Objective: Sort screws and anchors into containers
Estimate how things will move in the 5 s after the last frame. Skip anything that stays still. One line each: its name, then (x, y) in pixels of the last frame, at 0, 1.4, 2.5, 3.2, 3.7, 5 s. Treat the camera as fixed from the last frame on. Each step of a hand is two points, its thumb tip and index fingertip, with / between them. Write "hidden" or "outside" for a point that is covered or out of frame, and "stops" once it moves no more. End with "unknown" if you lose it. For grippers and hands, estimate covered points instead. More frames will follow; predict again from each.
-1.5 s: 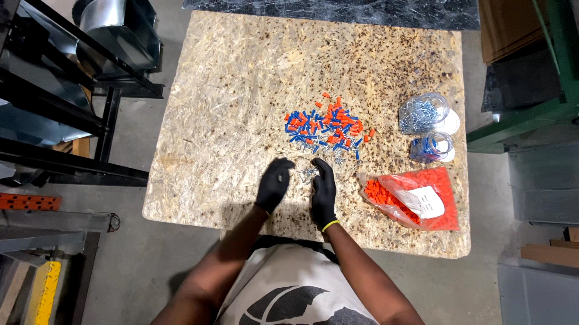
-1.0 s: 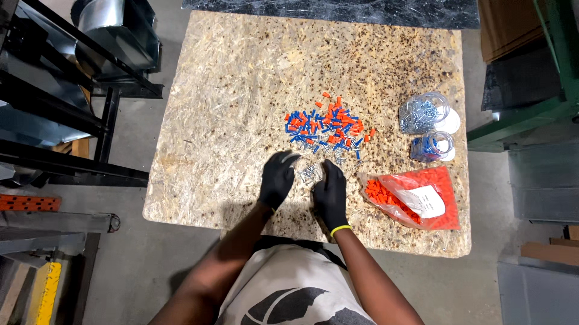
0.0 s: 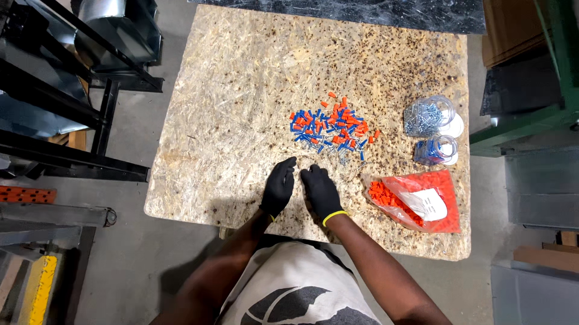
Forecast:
second bunch of silver screws: hidden hidden hidden hidden (323, 165) (312, 173)
left hand: (288, 172)/(294, 157) (290, 171)/(296, 160) (297, 174)/(304, 163) (297, 186)/(308, 173) (310, 167)/(313, 148) (301, 163)/(308, 148)
right hand: (305, 184)/(303, 178) (352, 158)/(349, 154) (381, 137)/(382, 134) (332, 175)/(336, 159) (328, 169)/(330, 150) (323, 176)/(320, 159)

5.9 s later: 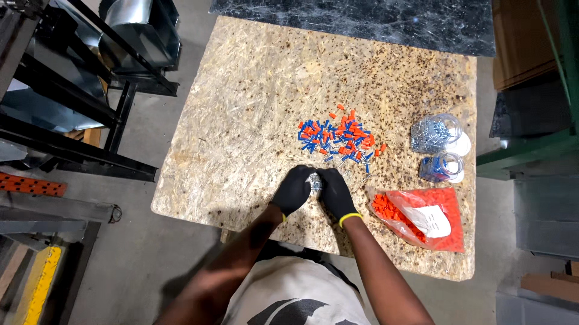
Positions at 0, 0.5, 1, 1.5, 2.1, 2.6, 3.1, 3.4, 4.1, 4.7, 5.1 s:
second bunch of silver screws: (314, 182) (315, 183) (314, 181) hidden hidden (341, 175) hidden hidden hidden hidden hidden
left hand: (308, 181)/(315, 167) (301, 191)/(305, 170) (309, 186)/(306, 170) (291, 176)/(293, 163) (291, 176)/(296, 166) (292, 177)/(296, 167) (293, 175)/(296, 167) (295, 176)/(297, 167) (320, 200)/(320, 190) (326, 183)/(323, 183) (336, 178)/(332, 177)
right hand: (322, 180)/(317, 170) (330, 164)/(331, 160) (308, 192)/(317, 166) (305, 187)/(305, 183) (307, 190)/(308, 191) (354, 171)/(345, 165) (444, 146)/(448, 129) (444, 136)/(451, 124) (338, 191)/(339, 179) (343, 181)/(344, 180) (352, 184)/(350, 178)

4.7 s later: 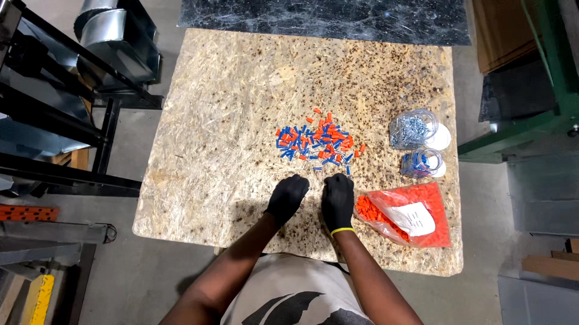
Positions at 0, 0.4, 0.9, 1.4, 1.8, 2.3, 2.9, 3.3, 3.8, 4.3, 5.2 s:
third bunch of silver screws: hidden hidden hidden (321, 182) (325, 186) (327, 184) (330, 183) (332, 186) (383, 160) (448, 120) hidden
left hand: (309, 187)/(306, 187) (318, 181)/(315, 180) (320, 187)/(327, 170) (319, 193)/(322, 178) (323, 181)/(318, 180) (323, 182)/(321, 182) (328, 177)/(326, 174) (336, 175)/(343, 173) (308, 175)/(313, 167) (303, 189)/(307, 181) (304, 185)/(307, 179)
right hand: (326, 183)/(327, 182) (335, 186)/(333, 180) (333, 187)/(333, 170) (321, 186)/(322, 178) (325, 182)/(330, 186) (326, 186)/(329, 181) (338, 179)/(330, 176) (335, 178)/(329, 174) (402, 154)/(398, 148) (474, 111)/(452, 103) (378, 143)/(376, 144)

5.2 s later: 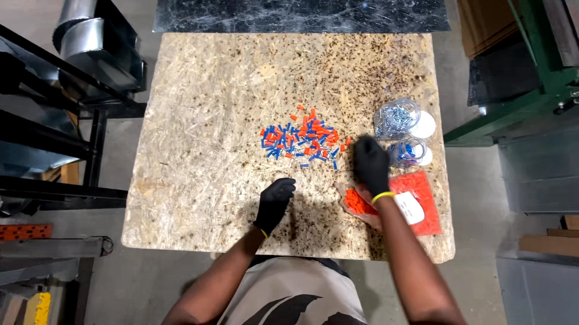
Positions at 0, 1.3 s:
blue plastic wall anchor: (305, 166) (301, 183)
left hand: (291, 186)/(294, 180) (280, 174)/(279, 170)
right hand: (360, 139)/(359, 139) (302, 178)/(300, 175)

